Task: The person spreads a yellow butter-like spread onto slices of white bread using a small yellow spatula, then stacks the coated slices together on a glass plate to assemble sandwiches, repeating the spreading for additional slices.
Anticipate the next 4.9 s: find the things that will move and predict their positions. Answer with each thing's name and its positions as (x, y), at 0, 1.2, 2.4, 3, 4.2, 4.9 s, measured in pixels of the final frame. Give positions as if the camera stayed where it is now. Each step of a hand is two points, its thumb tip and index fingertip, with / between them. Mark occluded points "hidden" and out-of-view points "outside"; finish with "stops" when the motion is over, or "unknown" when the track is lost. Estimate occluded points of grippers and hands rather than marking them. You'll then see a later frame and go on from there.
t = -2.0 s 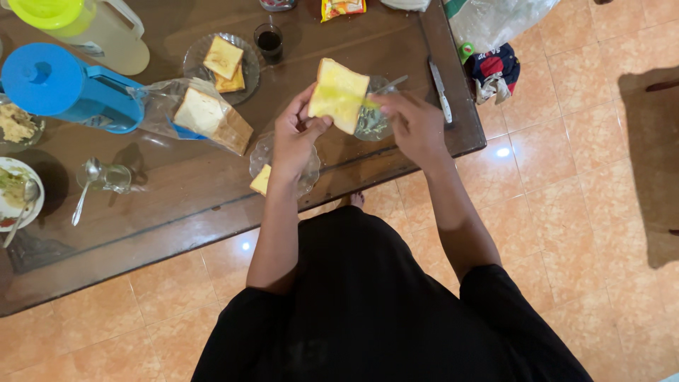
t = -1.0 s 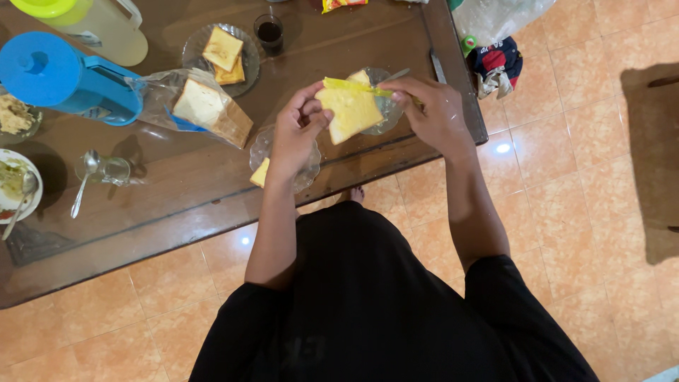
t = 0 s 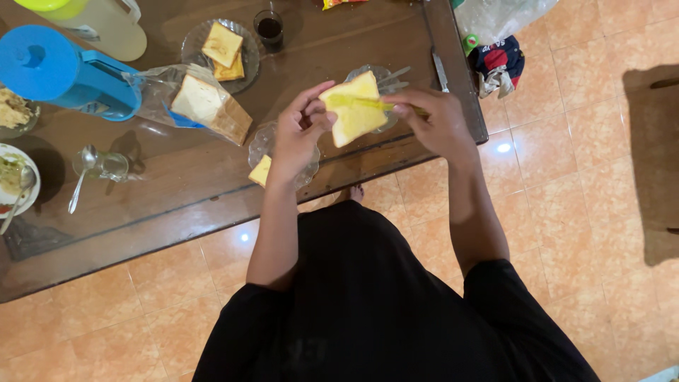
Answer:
buttered white bread slice: (353, 108) (346, 86) (337, 72) (327, 70) (318, 72) (319, 77)
small yellow spatula: (371, 104) (366, 96) (361, 106) (361, 117) (374, 93) (370, 97)
left hand: (335, 119)/(332, 84) (327, 101)/(319, 71) (321, 92)/(306, 55) (314, 90)/(294, 54) (303, 93)/(284, 62) (305, 98)/(285, 66)
right hand: (394, 105)/(385, 96) (389, 115)/(383, 100) (389, 116)/(383, 104) (393, 123)/(385, 113) (400, 112)/(398, 98) (399, 112)/(392, 104)

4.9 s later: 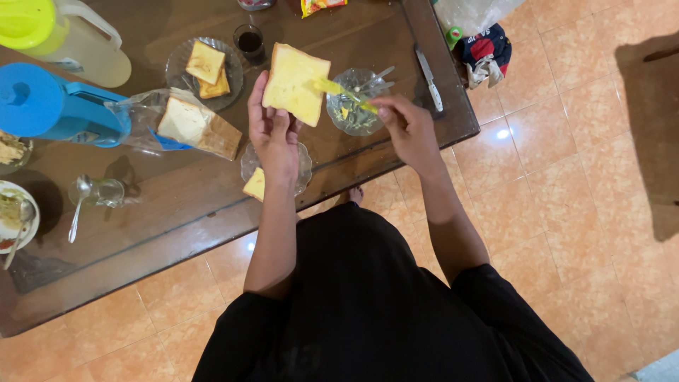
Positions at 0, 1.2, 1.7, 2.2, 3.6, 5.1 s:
buttered white bread slice: (296, 84) (300, 90) (301, 94) (302, 98) (314, 117) (283, 111)
small yellow spatula: (350, 97) (345, 90) (351, 86) (347, 88) (340, 73) (382, 104)
left hand: (284, 106)/(261, 76) (287, 110)/(266, 82) (287, 116)/(269, 85) (290, 123)/(273, 91) (295, 132)/(282, 92) (264, 145)/(251, 85)
right hand: (380, 108)/(373, 101) (375, 104)/(368, 94) (376, 105)/(369, 94) (368, 99)/(360, 88) (327, 123)/(353, 108) (341, 145)/(347, 108)

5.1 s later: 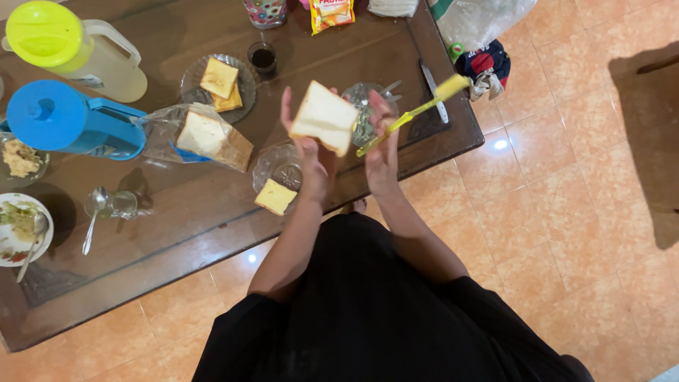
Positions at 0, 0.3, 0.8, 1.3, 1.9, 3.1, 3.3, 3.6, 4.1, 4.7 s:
buttered white bread slice: (324, 118) (298, 116) (306, 118) (291, 109) (292, 114) (284, 157) (293, 170) (273, 179) (280, 183) (280, 183)
small yellow spatula: (416, 111) (355, 110) (337, 120) (314, 143) (325, 121) (333, 124) (314, 140) (297, 149) (346, 145) (377, 120)
left hand: (309, 148)/(291, 93) (263, 129)/(283, 84) (272, 130)/(292, 85) (262, 128)/(273, 76) (275, 133)/(278, 84) (273, 154)/(272, 136) (280, 166)/(283, 152) (257, 168)/(236, 152) (306, 152)/(304, 149) (367, 156)/(363, 141)
right hand: (376, 150)/(380, 116) (369, 139)/(363, 147) (355, 136)/(355, 143) (336, 160)/(334, 163) (352, 133)/(352, 126) (354, 136)/(348, 138) (334, 150)/(328, 154) (315, 158)/(311, 163) (352, 159)/(356, 162) (388, 130)/(388, 125)

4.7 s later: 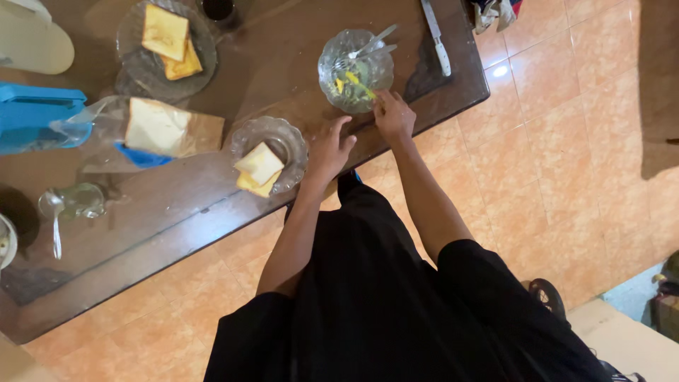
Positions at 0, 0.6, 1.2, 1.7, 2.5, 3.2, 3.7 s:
small yellow spatula: (363, 88) (358, 91) (357, 92) (354, 95) (352, 93) (347, 91) (318, 100)
left hand: (353, 140)/(346, 120) (364, 131)/(355, 110) (361, 131)/(351, 107) (361, 131)/(350, 108) (353, 136)/(342, 113) (344, 149)/(335, 120) (286, 144)/(279, 125)
right hand: (377, 101)/(377, 93) (376, 101)/(374, 94) (374, 104)/(374, 97) (370, 109)/(370, 102) (361, 113)/(363, 107) (352, 112)/(356, 107) (330, 124)/(326, 119)

